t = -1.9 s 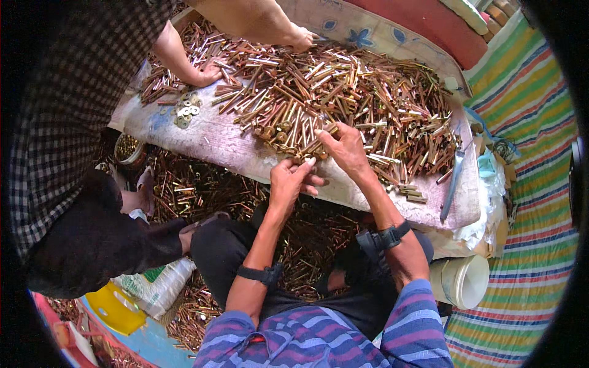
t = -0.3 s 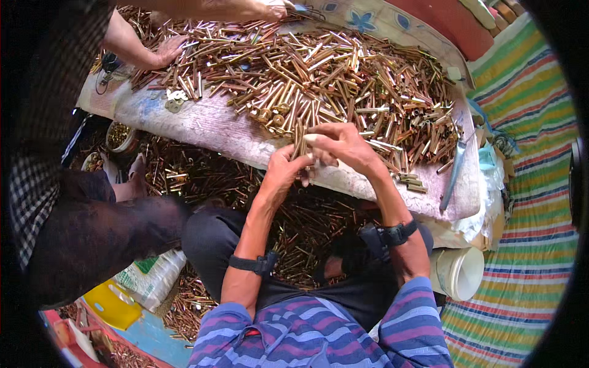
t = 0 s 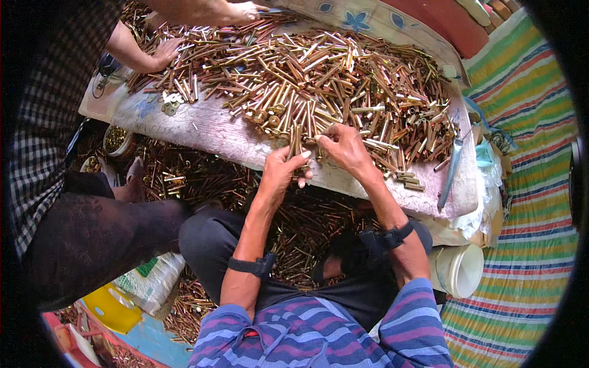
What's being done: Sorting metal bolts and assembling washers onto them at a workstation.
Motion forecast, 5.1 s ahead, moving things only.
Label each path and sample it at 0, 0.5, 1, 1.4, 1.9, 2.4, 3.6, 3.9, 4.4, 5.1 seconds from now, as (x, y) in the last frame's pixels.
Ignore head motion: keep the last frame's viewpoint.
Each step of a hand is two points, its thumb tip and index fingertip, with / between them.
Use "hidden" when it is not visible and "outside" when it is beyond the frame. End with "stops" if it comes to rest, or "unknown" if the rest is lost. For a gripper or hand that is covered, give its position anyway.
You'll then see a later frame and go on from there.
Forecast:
bunch of long brass-coloured bolts: (295, 145) (297, 149) (308, 166) (320, 171) (335, 187) (342, 200) (349, 184) (348, 184) (346, 182) (348, 187)
left hand: (308, 153)/(311, 155) (306, 156)/(309, 156) (317, 178)/(322, 172) (327, 185)/(331, 178) (342, 203)/(343, 199) (348, 217)/(345, 212) (354, 202)/(349, 199) (352, 204)/(348, 199) (351, 202)/(347, 198) (346, 204)/(344, 200)
right hand: (323, 139)/(326, 136) (326, 144)/(330, 145) (327, 173)/(324, 176) (334, 179)/(331, 179) (348, 178)/(346, 185) (357, 196)/(353, 201) (399, 174)/(399, 161) (398, 164)/(397, 147) (396, 169)/(394, 150) (388, 181)/(388, 180)

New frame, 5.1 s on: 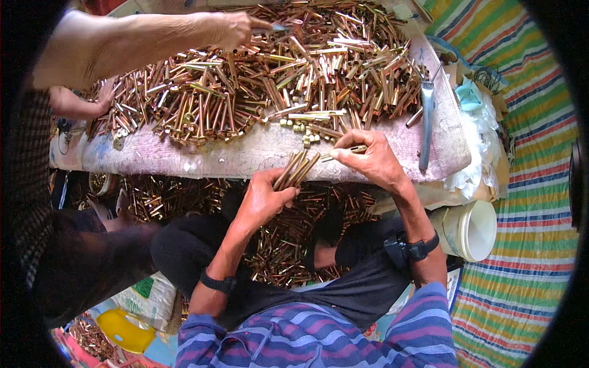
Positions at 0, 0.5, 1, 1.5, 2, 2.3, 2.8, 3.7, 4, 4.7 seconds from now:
bunch of long brass-coloured bolts: (295, 171) (296, 171) (300, 177) (289, 167) (283, 166) (279, 163) (277, 163) (277, 163) (277, 165) (280, 168)
brass-coloured metal sleeve: (348, 152) (348, 151) (350, 157) (323, 164) (312, 169) (308, 164) (306, 162) (306, 162) (306, 165) (308, 174)
small brass nut: hidden hidden hidden hidden hidden hidden hidden (332, 147) (332, 150) (330, 160)
right hand: (337, 154)/(339, 152) (338, 154)/(341, 153) (342, 161)/(346, 159) (319, 169)/(319, 169) (333, 159)/(327, 156) (339, 151)/(341, 136) (337, 151)/(347, 148) (337, 155)/(334, 149) (334, 157)/(331, 150) (335, 165)/(329, 154)

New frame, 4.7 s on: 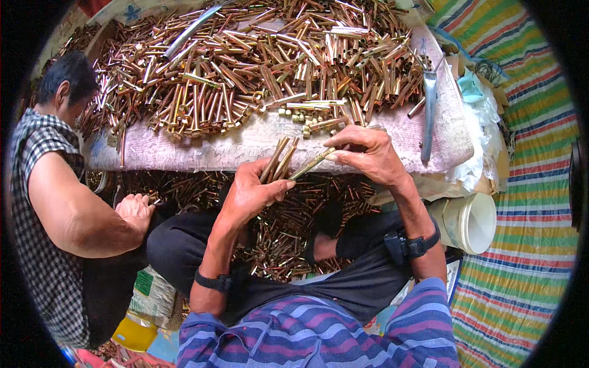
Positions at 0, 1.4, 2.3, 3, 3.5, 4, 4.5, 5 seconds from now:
brass-coloured metal sleeve: (309, 166) (310, 173) (310, 180) (307, 179) (307, 180) (307, 180) stops
small brass nut: (331, 151) (333, 158) (329, 169) hidden hidden hidden hidden hidden
left hand: (293, 184)/(287, 179) (294, 191)/(288, 187) (295, 198)/(288, 191) (293, 196)/(284, 192) (295, 196)/(290, 189) (294, 196)/(288, 189) (294, 196)/(291, 189) (289, 183)/(286, 182)
right hand: (337, 156)/(330, 145) (338, 161)/(330, 155) (332, 166)/(339, 170) (327, 161)/(337, 171) (326, 165)/(338, 175) (324, 164)/(342, 177) (322, 162)/(343, 177) (324, 172)/(347, 191)

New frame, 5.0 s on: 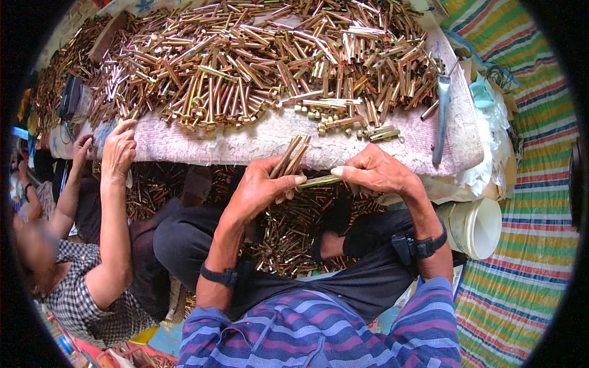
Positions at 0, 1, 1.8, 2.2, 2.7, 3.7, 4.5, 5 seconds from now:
bunch of long brass-coloured bolts: (291, 157) (306, 163) (294, 154) (294, 155) (295, 155) (282, 155) (285, 162) (293, 157)
brass-coloured metal sleeve: hidden hidden hidden (384, 130) (362, 128) (353, 129) (321, 156) (334, 149)
left hand: (303, 180)/(300, 178) (317, 180)/(321, 181) (310, 171)/(307, 166) (309, 172)/(306, 168) (312, 173)/(308, 170) (297, 174)/(293, 171) (302, 178)/(301, 178) (310, 171)/(311, 166)
right hand: (338, 170)/(360, 189) (342, 148)/(339, 153) (385, 146)/(384, 135) (386, 125)/(390, 122) (370, 124)/(365, 114) (359, 123)/(356, 118) (330, 145)/(330, 150) (348, 125)/(341, 139)

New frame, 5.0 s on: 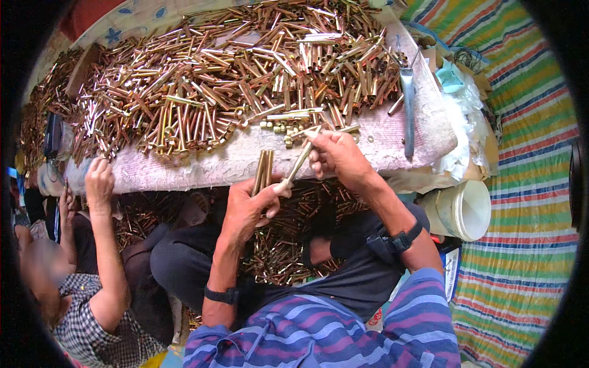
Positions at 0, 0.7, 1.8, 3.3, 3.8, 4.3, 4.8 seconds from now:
brass-coloured metal sleeve: (301, 159) (383, 118) hidden hidden hidden hidden hidden
brass-coloured metal sleeve: hidden hidden (290, 161) (300, 173) (300, 173) (302, 178) (300, 178)
right hand: (312, 134)/(307, 148) (377, 116)/(382, 128) (317, 145)/(318, 131) (326, 158)/(320, 153) (323, 157)/(331, 165) (320, 165)/(331, 171) (315, 161)/(331, 182)

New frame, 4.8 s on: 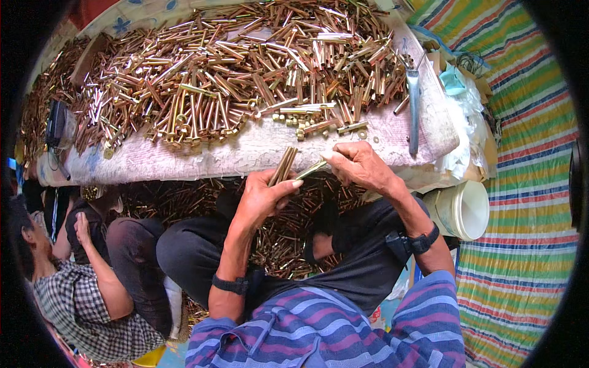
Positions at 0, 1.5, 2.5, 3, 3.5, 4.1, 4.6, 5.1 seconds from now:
brass-coloured metal sleeve: hidden hidden (352, 128) (328, 131) (323, 142) (303, 155) (298, 154) (306, 157)
left hand: (298, 184)/(296, 181) (300, 179)/(301, 185) (295, 175)/(293, 181) (296, 176)/(294, 183) (300, 179)/(294, 190) (295, 174)/(293, 184) (291, 172)/(288, 183) (295, 176)/(292, 185)
right hand: (327, 154)/(342, 175) (310, 153)/(307, 157) (353, 122)/(358, 119) (340, 118)/(336, 123) (339, 123)/(335, 128) (335, 139)/(330, 134) (331, 138)/(334, 131) (335, 147)/(330, 141)

